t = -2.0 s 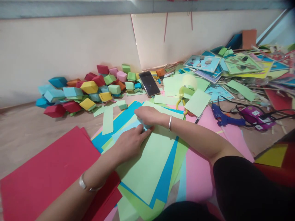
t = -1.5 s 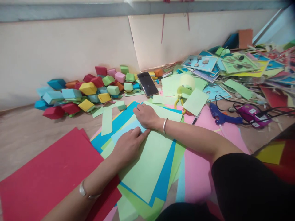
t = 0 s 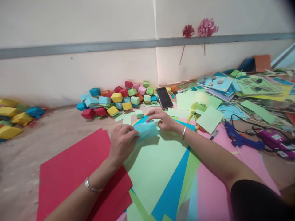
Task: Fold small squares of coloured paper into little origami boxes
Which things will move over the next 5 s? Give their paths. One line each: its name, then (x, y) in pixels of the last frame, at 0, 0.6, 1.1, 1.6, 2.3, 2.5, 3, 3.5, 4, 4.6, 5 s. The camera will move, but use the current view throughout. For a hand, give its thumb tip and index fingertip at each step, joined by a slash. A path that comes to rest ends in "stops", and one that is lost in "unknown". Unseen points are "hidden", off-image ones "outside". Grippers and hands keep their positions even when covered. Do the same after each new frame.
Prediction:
light blue paper square: (146, 131) (144, 136) (142, 132) (134, 131) (134, 131) (134, 131) (134, 131) (134, 131) (137, 134) (132, 135) (133, 136)
left hand: (135, 133)/(138, 132) (128, 146)/(138, 143) (146, 136)/(144, 133) (151, 147)/(158, 147) (156, 146)/(157, 148) (158, 146)/(159, 151) (160, 150)/(161, 156) (106, 117)/(106, 122) (136, 151)/(139, 153) (139, 158)/(140, 163) (132, 148)/(136, 153)
right hand: (160, 123)/(147, 122) (153, 127)/(153, 131) (148, 126)/(142, 124) (141, 137)/(138, 135) (145, 122)/(141, 124) (144, 124)/(141, 126) (143, 122)/(143, 124) (146, 131)/(142, 131) (152, 140)/(153, 143) (150, 139)/(154, 141) (155, 141)/(149, 142)

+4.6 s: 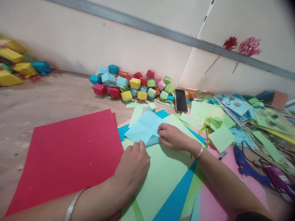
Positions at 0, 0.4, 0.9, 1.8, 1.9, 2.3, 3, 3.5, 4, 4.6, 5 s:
light blue paper square: (145, 129) (148, 131) (145, 129) (147, 128) (147, 128) (147, 126) (150, 127) (151, 130) (150, 130) (151, 124) (156, 128)
left hand: (143, 154)/(141, 160) (138, 142)/(140, 148) (137, 153)/(138, 163) (144, 139)/(139, 145) (143, 139)/(139, 145) (143, 143)/(150, 140) (143, 145)/(156, 141) (129, 148)/(139, 149) (140, 148)/(130, 156) (148, 148)/(146, 146) (146, 157)/(147, 144)
right hand: (159, 138)/(161, 142) (164, 142)/(158, 141) (158, 139)/(162, 141) (157, 138)/(160, 140) (156, 138)/(160, 140) (156, 137)/(160, 140) (163, 140)/(167, 138) (163, 141)/(166, 139) (162, 142)/(167, 139) (168, 124)/(158, 125) (164, 144)/(164, 146)

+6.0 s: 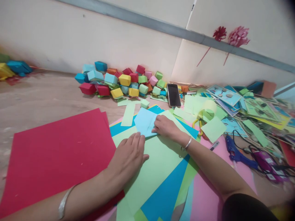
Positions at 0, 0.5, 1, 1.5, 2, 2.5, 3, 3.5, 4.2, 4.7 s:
light blue paper square: (146, 122) (146, 123) (149, 123) (149, 122) (149, 123) (150, 126) (147, 126) (145, 125) (141, 127) (141, 127)
left hand: (144, 153)/(142, 137) (147, 156)/(148, 137) (146, 155)/(148, 137) (154, 149)/(156, 134) (143, 149)/(145, 145) (142, 139)/(138, 140) (138, 139)/(136, 140) (135, 144)/(137, 147) (133, 152)/(138, 151) (141, 153)/(144, 142)
right hand: (151, 130)/(156, 128) (151, 130)/(156, 130) (159, 135)/(163, 128) (160, 134)/(165, 128) (161, 134)/(166, 129) (168, 124)/(156, 120) (158, 127)/(161, 133) (154, 137)/(156, 137) (145, 130)/(150, 130) (144, 130)/(150, 130)

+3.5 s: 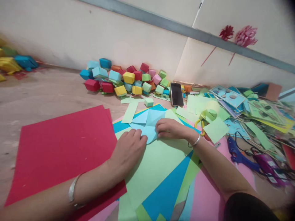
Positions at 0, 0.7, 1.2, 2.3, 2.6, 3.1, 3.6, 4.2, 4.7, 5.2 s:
left hand: (137, 142)/(139, 144) (135, 149)/(140, 148) (143, 150)/(146, 140) (150, 146)/(150, 136) (145, 150)/(146, 141) (143, 147)/(141, 148) (137, 141)/(141, 140) (141, 148)/(145, 147) (143, 147)/(143, 150) (144, 147)/(146, 147)
right hand: (156, 136)/(158, 136) (147, 128)/(152, 128) (146, 128)/(152, 128) (161, 128)/(164, 125) (161, 128)/(166, 126) (169, 117)/(159, 109) (157, 130)/(164, 136) (152, 132)/(159, 130) (151, 132)/(157, 130) (150, 132)/(157, 129)

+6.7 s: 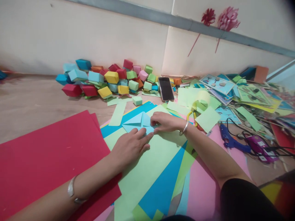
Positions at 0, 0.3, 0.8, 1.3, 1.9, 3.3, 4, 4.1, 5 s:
light blue paper square: (140, 123) (140, 124) (139, 125) (140, 125) (139, 125) (130, 121) (129, 121) (130, 120) (133, 118)
left hand: (147, 143)/(151, 135) (143, 146)/(147, 139) (131, 147)/(142, 145) (139, 142)/(139, 147) (141, 142)/(137, 143) unknown
right hand: (153, 130)/(153, 127) (151, 131)/(153, 128) (152, 130)/(153, 128) (155, 132)/(151, 128) (156, 128)/(157, 132) (145, 123)/(143, 123) (139, 126)/(141, 125) (139, 124)/(141, 124) (142, 117)/(152, 120)

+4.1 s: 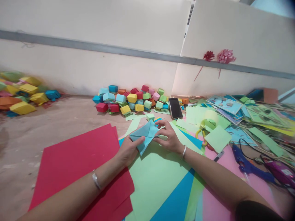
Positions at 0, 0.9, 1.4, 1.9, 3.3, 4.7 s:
light blue paper square: (145, 134) (148, 133) (148, 131) (148, 131) (139, 134) (155, 136)
left hand: (148, 136)/(147, 129) (152, 141)/(148, 132) (150, 137)/(148, 132) (153, 140)/(148, 131) (148, 136)/(147, 128) (155, 143)/(155, 141)
right hand: (152, 139)/(154, 138) (155, 133)/(163, 136) (155, 133)/(161, 132) (155, 133)/(159, 126) (154, 142)/(148, 146) (159, 132)/(163, 134)

